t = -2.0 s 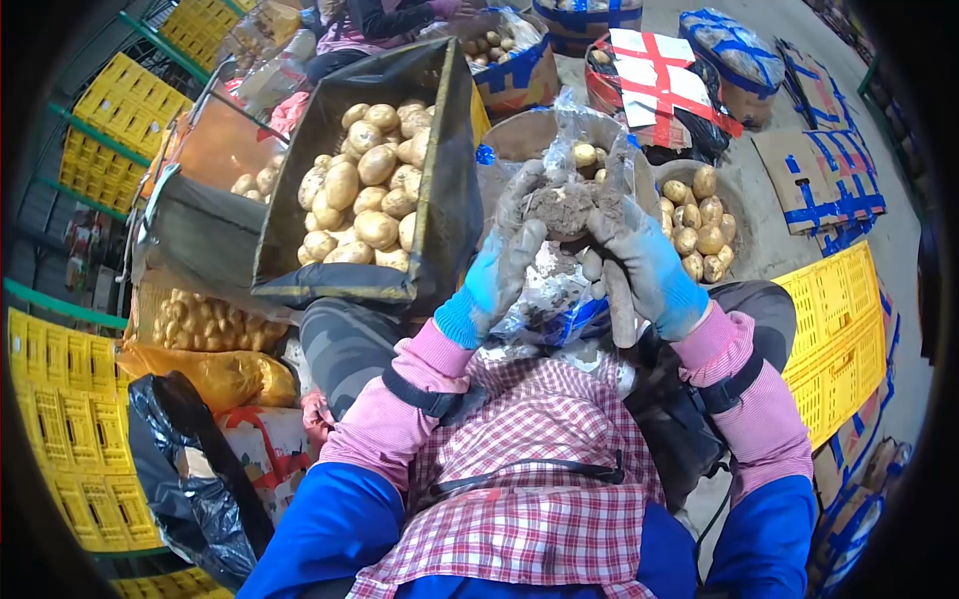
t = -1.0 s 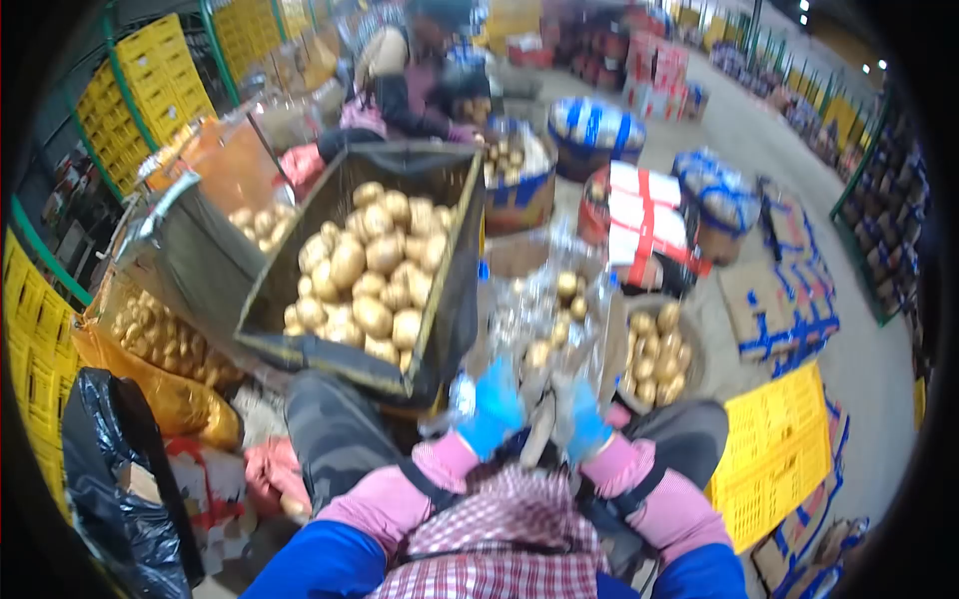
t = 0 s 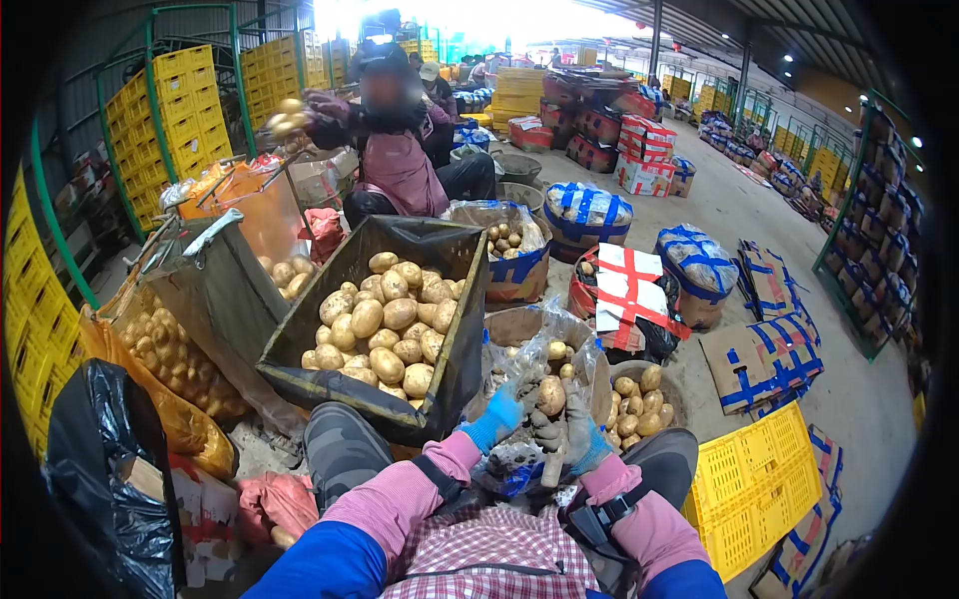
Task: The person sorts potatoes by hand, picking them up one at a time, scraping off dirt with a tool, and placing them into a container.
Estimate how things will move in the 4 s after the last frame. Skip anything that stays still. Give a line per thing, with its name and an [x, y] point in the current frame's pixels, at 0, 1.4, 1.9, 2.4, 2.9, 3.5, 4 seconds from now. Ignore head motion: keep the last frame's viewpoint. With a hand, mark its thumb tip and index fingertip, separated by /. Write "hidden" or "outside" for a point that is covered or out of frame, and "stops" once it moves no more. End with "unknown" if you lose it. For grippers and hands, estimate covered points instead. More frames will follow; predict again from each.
dirty scraping knife: [559, 445] hidden [670, 394] [661, 365] [591, 388] hidden hidden
oval yellow potato: hidden hidden [548, 395] [556, 388] [553, 379] [511, 416] [502, 423]
left hand: [540, 390]/[542, 376] [240, 171]/[270, 177] [533, 415]/[529, 417] [548, 374]/[555, 382] [533, 354]/[566, 359] [511, 402]/[511, 395] [481, 400]/[503, 406]
right hand: [570, 379]/[537, 397] [554, 370]/[553, 339] [692, 360]/[673, 357] [668, 359]/[649, 370] [597, 401]/[594, 376] [553, 427]/[551, 413] [555, 429]/[551, 410]

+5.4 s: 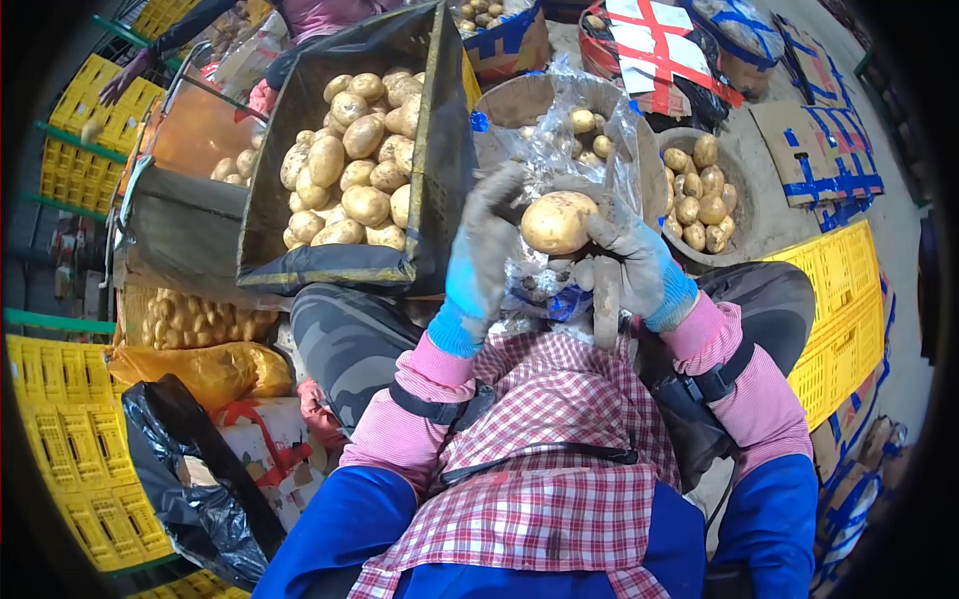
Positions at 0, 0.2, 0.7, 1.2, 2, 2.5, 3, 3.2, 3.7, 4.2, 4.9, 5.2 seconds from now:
dirty scraping knife: [607, 270] [598, 275] [752, 188] [799, 244] [609, 203] [583, 253] [569, 254] [589, 252] [596, 250] hidden hidden hidden
dirt-speckled potato: [604, 199] [604, 199] [604, 199] [601, 198] [553, 183] [521, 213] [531, 231] [535, 230] [544, 231] stops
left hand: [533, 223]/[515, 173] [570, 255]/[538, 195] [558, 155]/[561, 147] [608, 197]/[600, 192] [534, 173]/[562, 160] [523, 239]/[511, 181] [530, 246]/[531, 192] [541, 249]/[533, 193] [565, 269]/[536, 188] [550, 257]/[531, 192] [559, 255]/[543, 212] [562, 244]/[555, 210]
right hand: [590, 212]/[562, 199] [588, 217]/[566, 210] [780, 117]/[743, 89] [804, 193]/[796, 174] [622, 223]/[604, 173] [574, 241]/[559, 205] [560, 259]/[557, 200] [571, 260]/[561, 218] [598, 251]/[588, 218] [559, 276]/[576, 223] [582, 255]/[585, 221] [573, 259]/[574, 231]

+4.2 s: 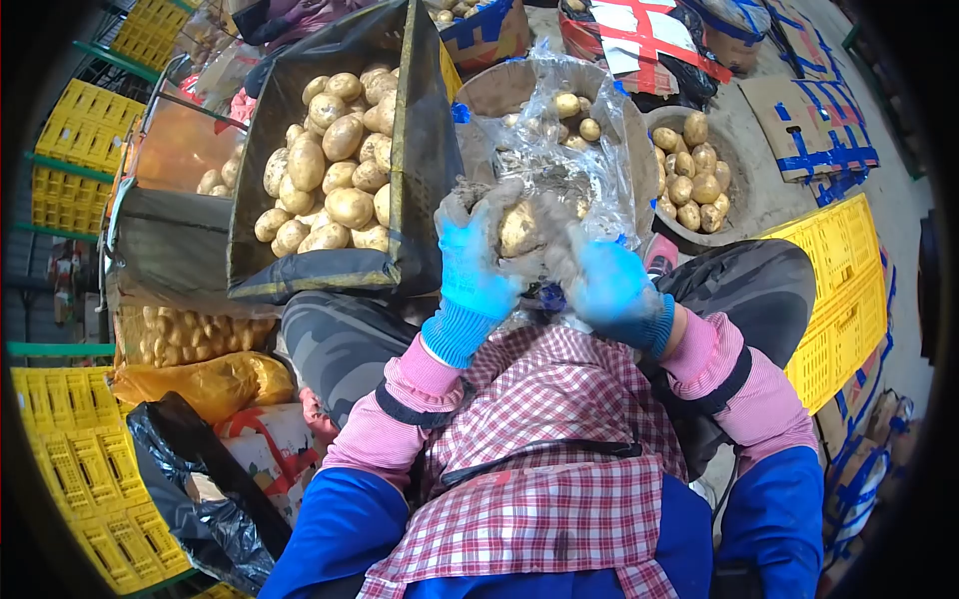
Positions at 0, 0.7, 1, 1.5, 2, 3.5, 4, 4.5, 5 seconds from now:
dirty scraping knife: hidden hidden hidden [593, 243] [600, 268] [580, 258] [661, 209] [793, 181] [774, 137]
dirt-speckled potato: [523, 229] [527, 229] [527, 226] [543, 231] [533, 245] [522, 229] [317, 199] hidden hidden
long pale potato: [565, 105] [565, 105] [565, 105] [565, 105] [565, 105] [565, 105] [565, 105] [565, 105] [549, 117]
left hand: [538, 250]/[512, 184] [547, 247]/[528, 203] [547, 237]/[539, 201] [515, 218]/[548, 207] [502, 214]/[543, 213] [545, 250]/[500, 197] [330, 218]/[350, 191] [581, 156]/[582, 158] [529, 119]/[541, 119]
right hand: [547, 270]/[562, 212] [570, 245]/[572, 210] [561, 251]/[561, 220] [566, 224]/[577, 209] [569, 259]/[557, 232] [570, 276]/[571, 216] [623, 202]/[610, 150] [778, 174]/[781, 152] [790, 125]/[743, 119]

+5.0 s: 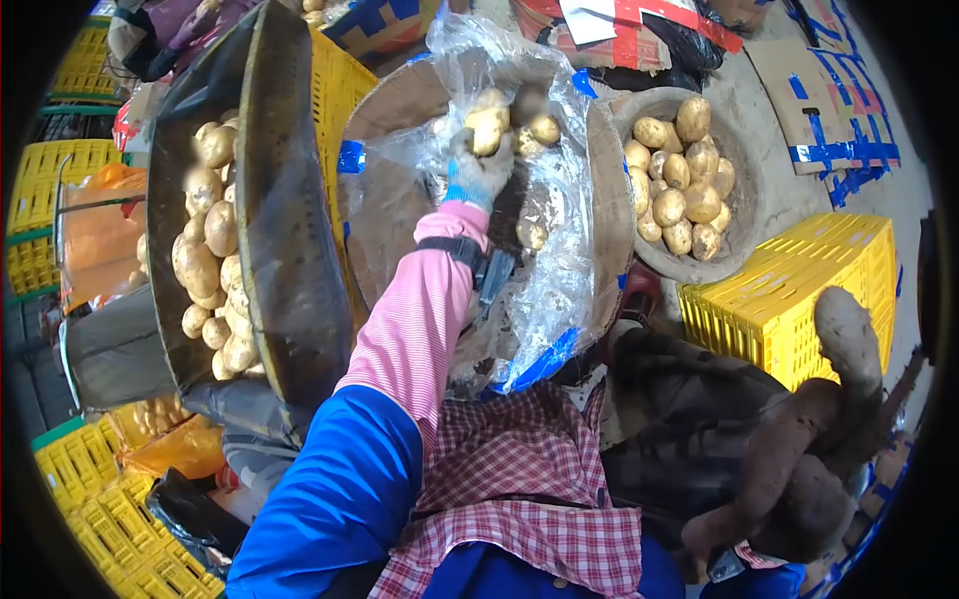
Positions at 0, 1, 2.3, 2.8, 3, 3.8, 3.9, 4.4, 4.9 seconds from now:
dirty scraping knife: [832, 464] [834, 438] hidden hidden hidden hidden hidden hidden [602, 395]
long pale potato: [487, 123] [550, 176] outside outside [248, 586] hidden hidden hidden hidden
black plastic bag: [192, 521] [192, 521] [192, 521] [192, 521] [192, 521] [238, 542] [236, 536] [224, 538] [213, 566]
left hand: [462, 124]/[481, 117] [557, 193]/[541, 186] [293, 565]/[218, 490] outside [241, 586]/[235, 585] [189, 529]/[179, 523] [178, 531]/[173, 524] [136, 532]/[137, 527] [261, 500]/[226, 459]
right hand: [869, 460]/[813, 336] [863, 401]/[804, 418] [264, 579]/[220, 483] [235, 521]/[224, 475] [233, 505]/[225, 463] [243, 467]/[247, 442] [248, 477]/[245, 440] [272, 458]/[267, 419] [577, 322]/[499, 208]

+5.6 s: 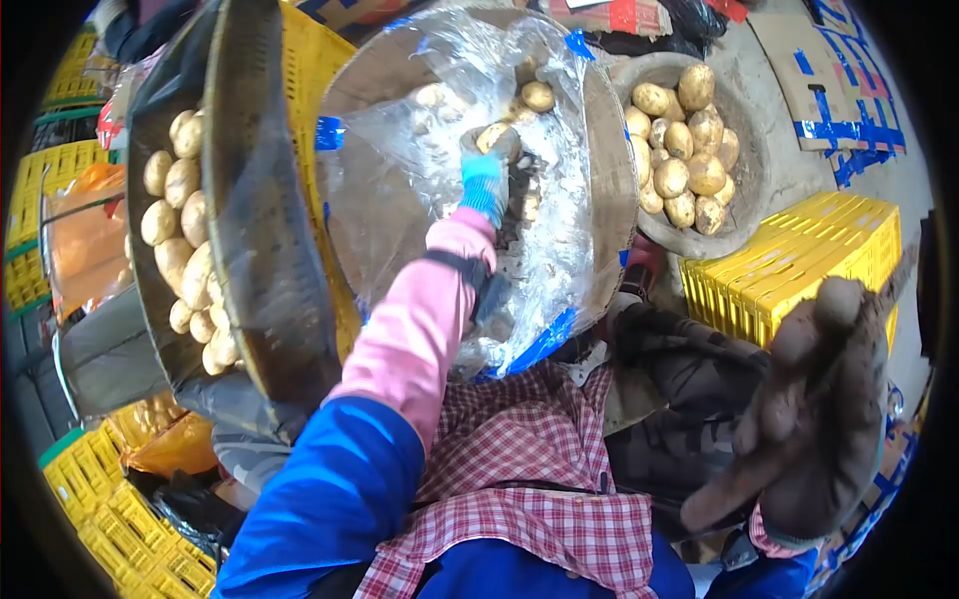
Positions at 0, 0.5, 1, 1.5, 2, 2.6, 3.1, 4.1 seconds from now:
dirty scraping knife: [809, 412] [591, 377] [500, 449] [508, 467] [516, 485] [589, 516] [701, 546] [725, 508]
round yellow potato: [496, 141] [460, 331] [363, 417] [376, 401] [386, 504] [398, 459] [196, 397] hidden
left hand: [510, 133]/[495, 125] [352, 336]/[463, 283] [301, 426]/[370, 386] [326, 387]/[395, 378] [404, 542]/[343, 455] [429, 470]/[329, 432] [372, 418]/[371, 336] [344, 229]/[396, 170]
right hand: [862, 351]/[818, 289] [581, 393]/[580, 322] [448, 472]/[474, 408] [461, 437]/[473, 390] [469, 485]/[452, 428] [454, 470]/[454, 426] [756, 568]/[738, 405] [756, 541]/[804, 356]

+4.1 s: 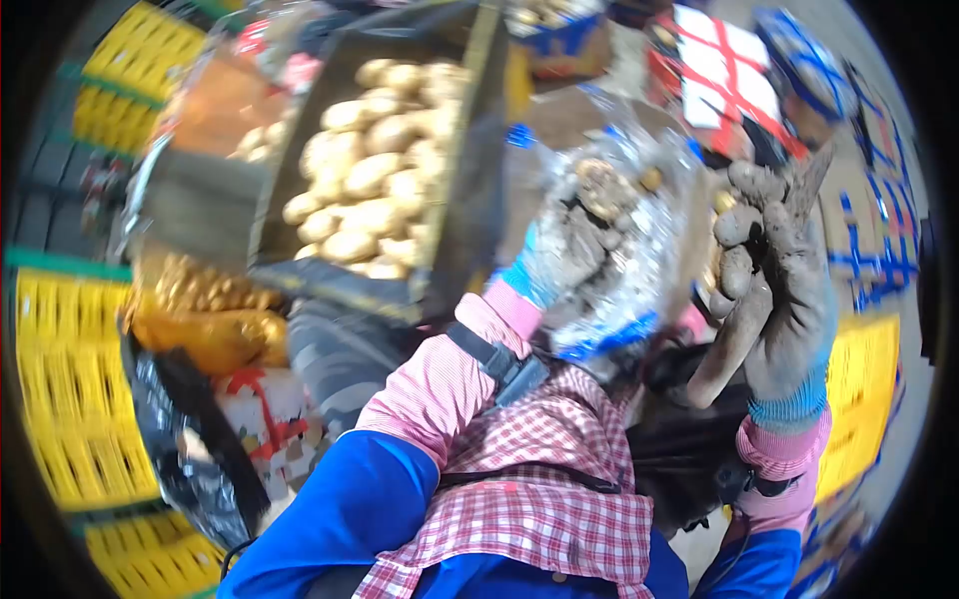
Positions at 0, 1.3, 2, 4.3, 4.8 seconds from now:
dirty scraping knife: [764, 277] [821, 315] [798, 317] [831, 338] hidden
clear plastic liner: [614, 232] [614, 232] [614, 232] [614, 232] [619, 209]
left hand: [573, 175]/[603, 163] [620, 254]/[619, 252] [665, 195]/[657, 169] [594, 249]/[591, 247] [641, 207]/[636, 202]
right hand: [779, 262]/[770, 209] [865, 282]/[839, 236] [812, 265]/[794, 238] [877, 311]/[875, 261] [878, 306]/[855, 259]

